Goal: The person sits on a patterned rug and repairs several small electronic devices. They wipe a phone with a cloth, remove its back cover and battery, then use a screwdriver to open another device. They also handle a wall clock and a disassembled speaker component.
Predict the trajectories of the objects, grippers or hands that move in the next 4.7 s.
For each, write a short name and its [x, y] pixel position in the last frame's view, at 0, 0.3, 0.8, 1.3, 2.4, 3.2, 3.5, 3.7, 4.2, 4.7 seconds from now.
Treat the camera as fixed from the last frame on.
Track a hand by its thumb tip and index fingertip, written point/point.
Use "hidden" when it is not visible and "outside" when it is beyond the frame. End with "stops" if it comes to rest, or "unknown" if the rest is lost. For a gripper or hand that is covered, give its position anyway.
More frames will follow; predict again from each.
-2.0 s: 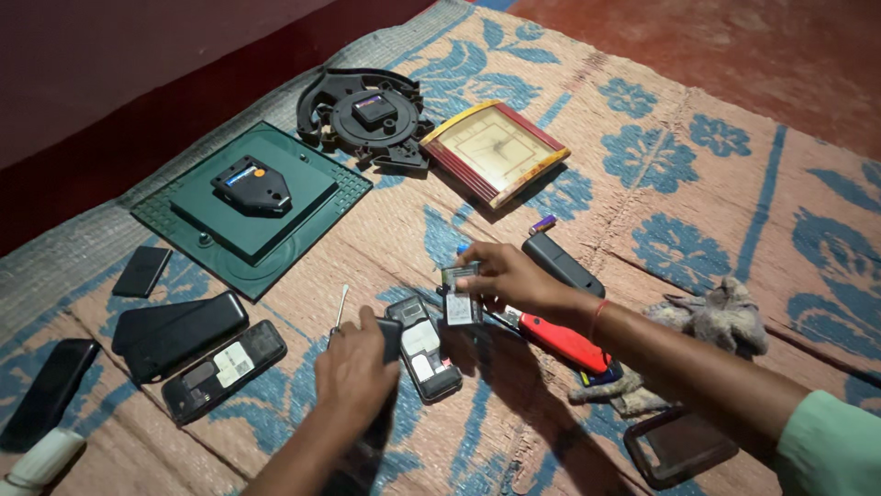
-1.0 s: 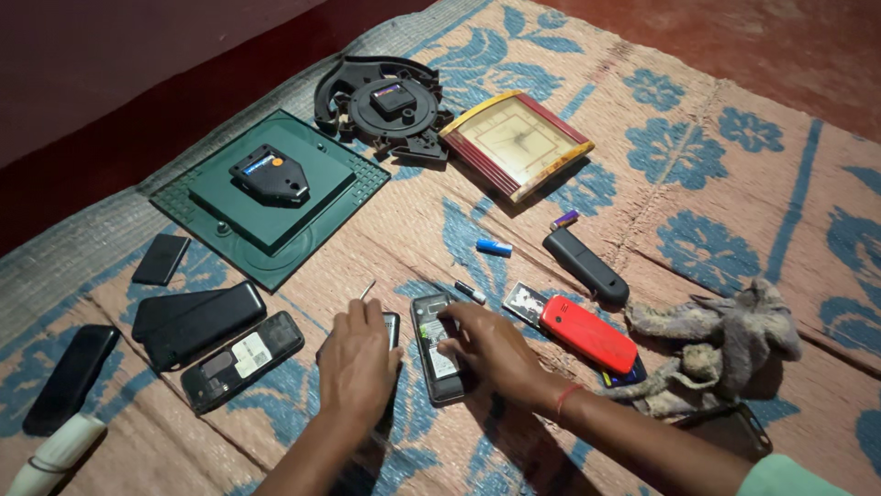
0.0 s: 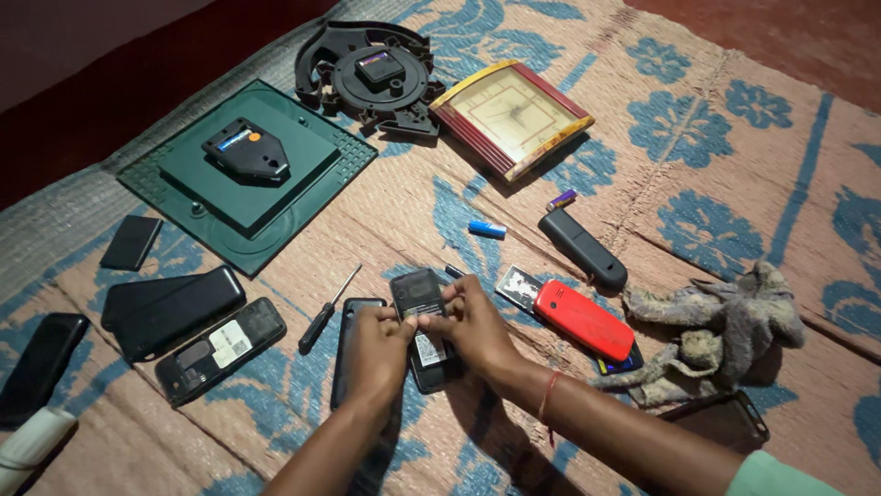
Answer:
left hand: [413, 317]/[396, 314] [416, 325]/[416, 327] [418, 330]/[402, 325] [417, 327]/[403, 326] [390, 317]/[405, 326] [412, 335]/[410, 322] [412, 333]/[409, 320] [418, 339]/[413, 321] [417, 339]/[414, 325] [403, 340]/[406, 318]
right hand: [421, 318]/[444, 298] [424, 334]/[427, 297] [423, 322]/[419, 313] [420, 319]/[426, 302] [439, 311]/[435, 292] [441, 375]/[420, 351] [433, 378]/[438, 305] [431, 380]/[437, 312] [426, 377]/[453, 322] [429, 380]/[457, 313]

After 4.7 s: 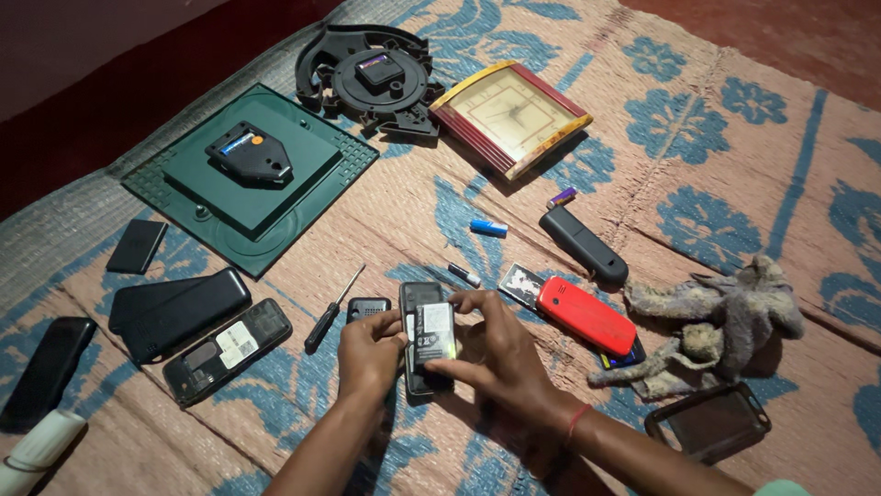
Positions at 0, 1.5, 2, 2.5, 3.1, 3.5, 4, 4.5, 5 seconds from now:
small black keypad phone: [424, 342] [432, 328] [427, 330] [434, 340] [440, 341] [435, 338] [447, 332] [435, 344] [436, 340]
glossy black phone back cover: [366, 310] [366, 310] [366, 310] [365, 347] [367, 351] [368, 337] [420, 326] [435, 343] [437, 336]
left hand: [405, 334]/[408, 312] [433, 342]/[427, 333] [427, 346]/[420, 337] [397, 379]/[339, 339] [389, 383]/[316, 351] [378, 345]/[356, 347] [410, 337]/[416, 343] [439, 364]/[403, 344] [437, 358]/[401, 343]
right hand: [432, 372]/[459, 306] [440, 351]/[445, 363] [435, 354]/[441, 360] [438, 363]/[473, 364] [439, 346]/[457, 344] [430, 362]/[458, 341] [453, 346]/[462, 334] [438, 336]/[449, 278] [436, 336]/[443, 278]

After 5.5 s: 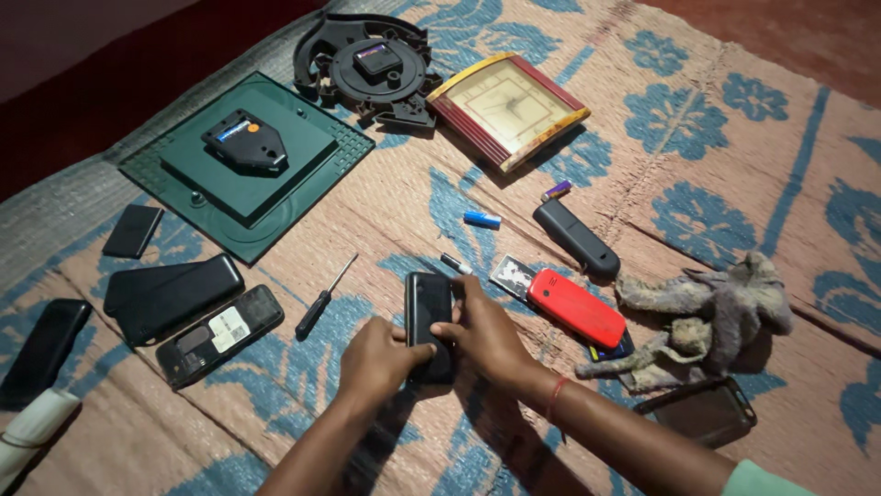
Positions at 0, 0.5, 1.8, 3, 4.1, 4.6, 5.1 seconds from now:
small black keypad phone: [431, 328] [420, 323] [397, 163] [414, 167] [421, 191] stops
glossy black phone back cover: [431, 327] [420, 320] [399, 166] [415, 168] [421, 190] stops
red phone cover: [577, 307] [577, 307] [577, 307] [577, 307] [577, 307] [577, 307] [599, 355]
left hand: [432, 353]/[399, 342] [421, 343]/[409, 325] [417, 194]/[409, 207] [422, 206]/[416, 202] [469, 252]/[443, 214] [461, 285]/[445, 244] [420, 323]/[399, 281]
right hand: [435, 331]/[454, 285] [429, 333]/[430, 277] [406, 204]/[428, 178] [425, 207]/[441, 177] [520, 234]/[506, 197] [563, 281]/[544, 245] [524, 332]/[540, 303]

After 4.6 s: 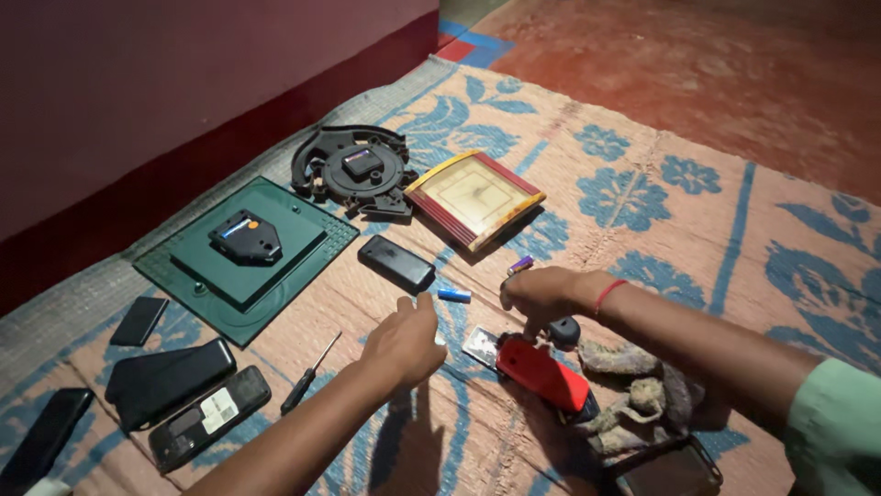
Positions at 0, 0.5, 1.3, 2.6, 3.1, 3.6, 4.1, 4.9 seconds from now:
black phone with white inner sticker: [211, 419] [211, 419] [220, 422] [403, 413] [364, 427] [368, 430] [379, 433] [398, 422]
black battery with torn label: [483, 347] [481, 356] hidden [448, 349] [390, 406] [385, 420] [384, 433] [401, 427]
red phone cover: [544, 375] [563, 409] [559, 401] stops
left hand: [435, 351]/[420, 314] [399, 389]/[380, 350] [239, 416]/[239, 387] [399, 449]/[389, 394] [367, 460]/[359, 404] [368, 463]/[360, 408] [393, 448]/[362, 413] [401, 433]/[382, 420]
right hand: [533, 342]/[514, 309] [499, 393]/[512, 364] [421, 356]/[422, 346] [456, 378]/[444, 328] [404, 430]/[379, 384] [418, 407]/[387, 399] [409, 422]/[400, 397] [404, 437]/[413, 406]

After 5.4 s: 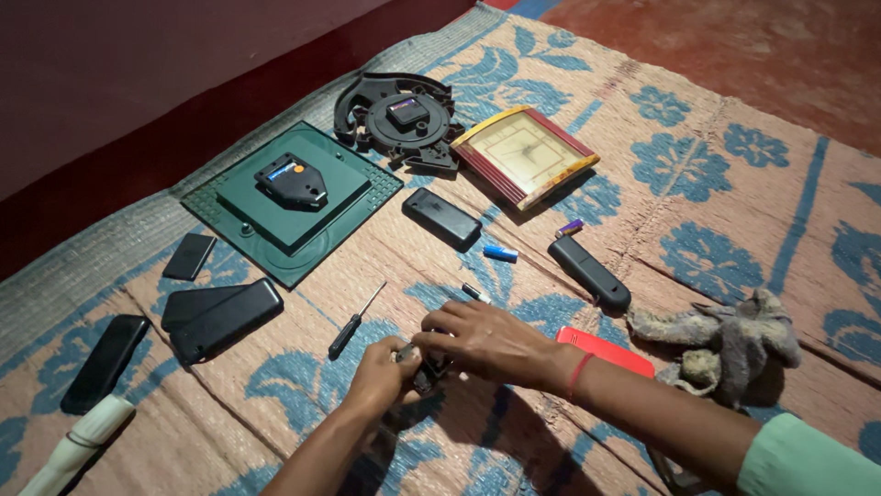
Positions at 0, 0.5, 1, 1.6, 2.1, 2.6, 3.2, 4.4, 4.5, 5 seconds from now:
black phone with white inner sticker: [420, 368] [427, 363] [439, 339] [444, 346] [444, 320] [426, 328] [429, 325] [429, 349] [434, 350] [425, 358]
black battery with torn label: [431, 365] [444, 337] [442, 324] [444, 336] [442, 323] [427, 342] [425, 324] [432, 334] hidden hidden
matte black phone back cover: [227, 321] [227, 321] [227, 321] [227, 321] [227, 321] [227, 321] [227, 321] [364, 295] [398, 304] [416, 324]
left hand: [418, 352]/[422, 358] [409, 353]/[418, 357] [437, 379]/[434, 363] [432, 378]/[441, 351] [433, 354]/[436, 325] [412, 308]/[418, 320] [382, 315]/[386, 313] [394, 310]/[432, 282] [408, 341]/[449, 321] [396, 339]/[377, 314]
right hand: [441, 362]/[415, 338] [445, 357]/[434, 320] [446, 308]/[459, 318] [429, 337]/[464, 319] [445, 304]/[449, 308] [425, 315]/[424, 307] [424, 316]/[434, 309] [456, 290]/[442, 278] [466, 301]/[452, 291] [441, 396]/[401, 310]

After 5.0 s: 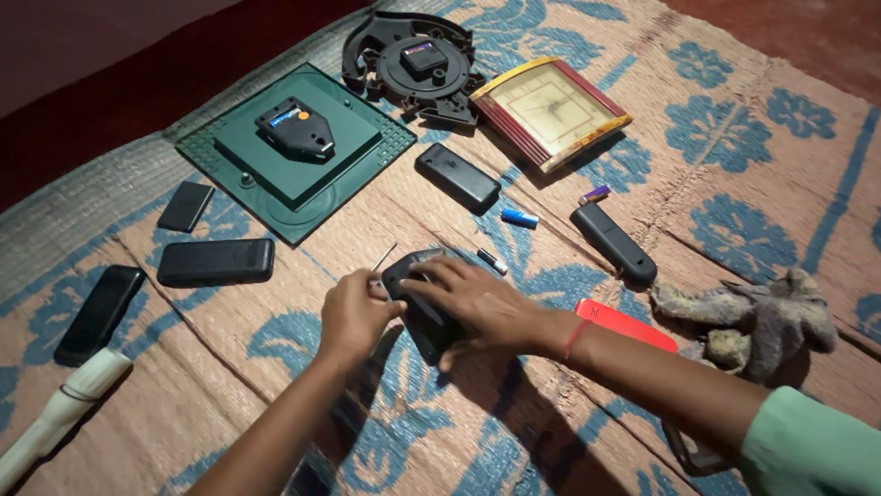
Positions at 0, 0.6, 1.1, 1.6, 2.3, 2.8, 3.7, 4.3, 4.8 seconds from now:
black phone with white inner sticker: [429, 331] [426, 313] [419, 304] [424, 302] [429, 303] [424, 303] [415, 309] [401, 240] [392, 136]
matte black phone back cover: [424, 296] [433, 286] [428, 293] [425, 296] [428, 298] [422, 299] [414, 312] [401, 242] [394, 115]
left hand: [400, 310]/[380, 283] [419, 295]/[405, 270] [410, 301]/[403, 284] [411, 294]/[407, 285] [415, 298]/[404, 289] [431, 306]/[406, 291] [407, 302]/[413, 283] [407, 231]/[392, 221] [397, 117]/[385, 122]
right hand: [447, 372]/[407, 281] [454, 349]/[419, 257] [431, 347]/[417, 241] [428, 363]/[416, 246] [435, 367]/[411, 247] [436, 353]/[413, 250] [439, 373]/[391, 242] [424, 266]/[432, 256] [424, 160]/[439, 145]

